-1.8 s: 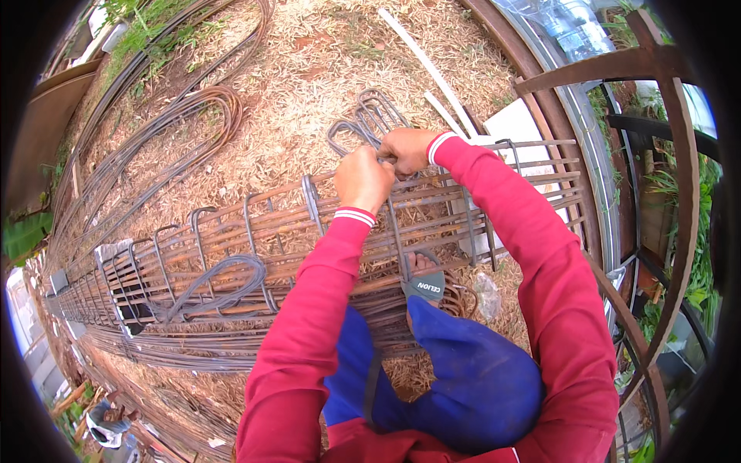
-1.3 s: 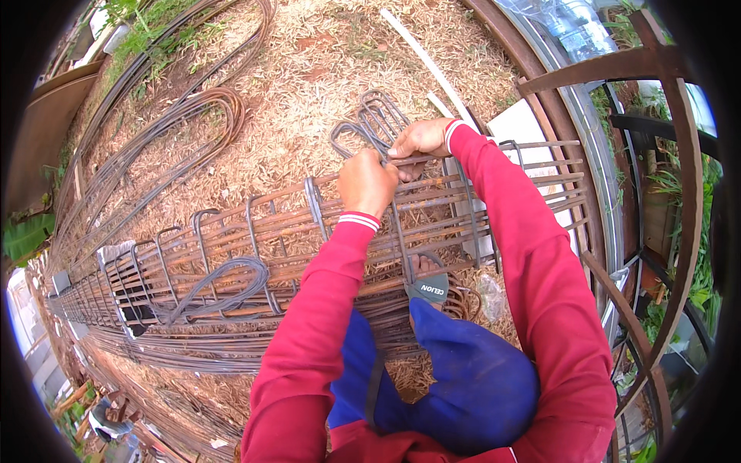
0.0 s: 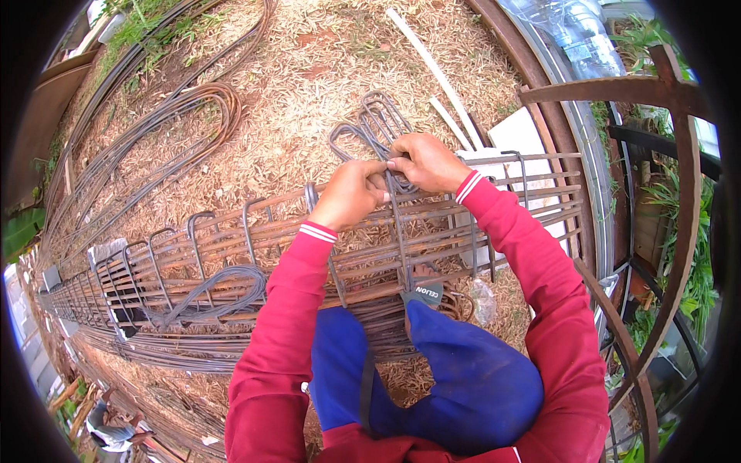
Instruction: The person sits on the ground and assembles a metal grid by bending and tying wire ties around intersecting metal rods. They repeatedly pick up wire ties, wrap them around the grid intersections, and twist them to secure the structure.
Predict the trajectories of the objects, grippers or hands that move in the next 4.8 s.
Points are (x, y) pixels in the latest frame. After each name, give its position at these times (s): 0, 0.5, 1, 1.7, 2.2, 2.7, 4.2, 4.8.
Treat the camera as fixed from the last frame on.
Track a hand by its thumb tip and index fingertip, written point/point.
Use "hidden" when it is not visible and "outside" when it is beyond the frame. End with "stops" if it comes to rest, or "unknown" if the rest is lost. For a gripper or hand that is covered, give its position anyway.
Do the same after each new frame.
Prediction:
long-handled steel pincers: (454, 216) (454, 216) (454, 216) (454, 216) (454, 216) (490, 214) (447, 143) (424, 120)
thin tie wire: (388, 170) (399, 169) (401, 159) (387, 160) (391, 166) (382, 160) (396, 167) (387, 155)
left hand: (386, 193)/(391, 174) (393, 171)/(390, 165) (401, 166)/(389, 164) (388, 157)/(384, 157) (392, 156)/(384, 161) (383, 154)/(372, 149) (391, 131)/(366, 122) (377, 119)/(391, 130)
right hand: (392, 164)/(398, 163) (405, 163)/(411, 161) (411, 157)/(415, 153) (412, 170)/(412, 164) (420, 121)/(420, 108) (492, 269)/(512, 237) (471, 92)/(462, 82) (442, 95)/(435, 71)

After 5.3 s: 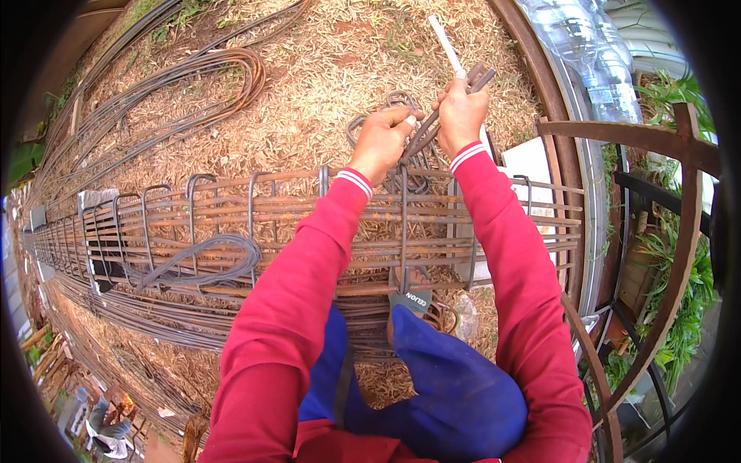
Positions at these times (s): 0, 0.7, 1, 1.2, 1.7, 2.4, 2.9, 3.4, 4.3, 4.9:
long-handled steel pincers: (435, 123) (422, 102) (422, 103) (430, 112) (425, 110) (453, 129) (466, 164) (432, 111) (434, 119) (462, 152)
left hand: (417, 124)/(420, 113) (448, 111)/(436, 119) (439, 124)/(441, 119) (446, 142)/(443, 125) (446, 127)/(445, 126) (449, 140)/(443, 130) (469, 156)/(462, 151) (453, 129)/(428, 122) (459, 127)/(444, 129) (466, 173)/(463, 161)
right hand: (453, 70)/(457, 74) (444, 70)/(420, 76) (417, 60)/(418, 69) (426, 63)/(426, 68) (426, 49)/(423, 55) (459, 88)/(464, 90) (517, 137)/(512, 130) (447, 48)/(439, 54) (459, 51)/(443, 56) (511, 110)/(501, 116)

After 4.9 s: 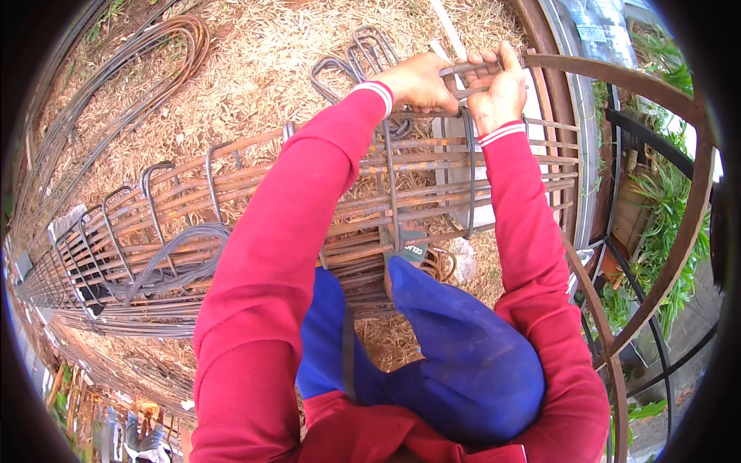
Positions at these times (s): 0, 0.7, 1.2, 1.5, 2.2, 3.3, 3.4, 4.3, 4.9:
long-handled steel pincers: (449, 88) (397, 53) (396, 43) (396, 44) (432, 67) (407, 52) (407, 52) (439, 62) (407, 51)
left hand: (455, 110)/(449, 97) (432, 58)/(416, 55) (420, 42)/(409, 46) (427, 48)/(419, 54) (451, 94)/(438, 87) (441, 59)/(437, 64) (444, 58)/(437, 61) (452, 89)/(444, 69) (433, 68)/(439, 70)
right hand: (503, 42)/(491, 47) outside outside outside outside/(460, 8) outside outside outside/(470, 13) outside

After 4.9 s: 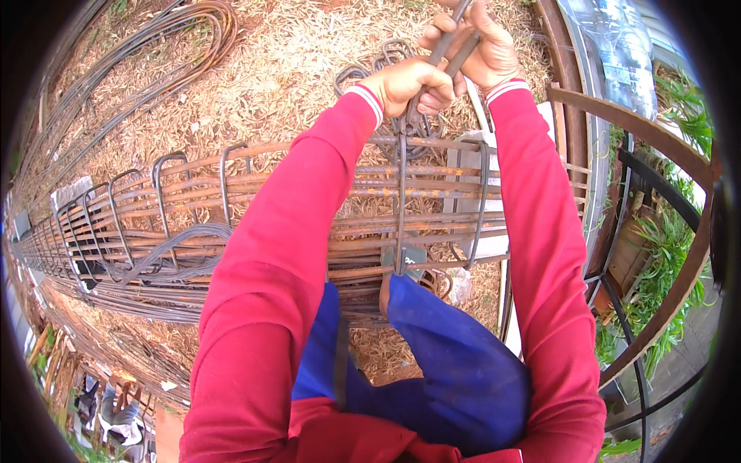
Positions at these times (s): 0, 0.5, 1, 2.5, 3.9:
long-handled steel pincers: (435, 72) (455, 80) (410, 63) (424, 61) (429, 58)
left hand: (458, 92)/(464, 95) (475, 104)/(464, 99) (437, 65)/(434, 67) (454, 76)/(439, 84) (461, 82)/(450, 71)
right hand: (466, 1)/(450, 6) (485, 18)/(478, 24) (391, 1)/(387, 14) outside outside

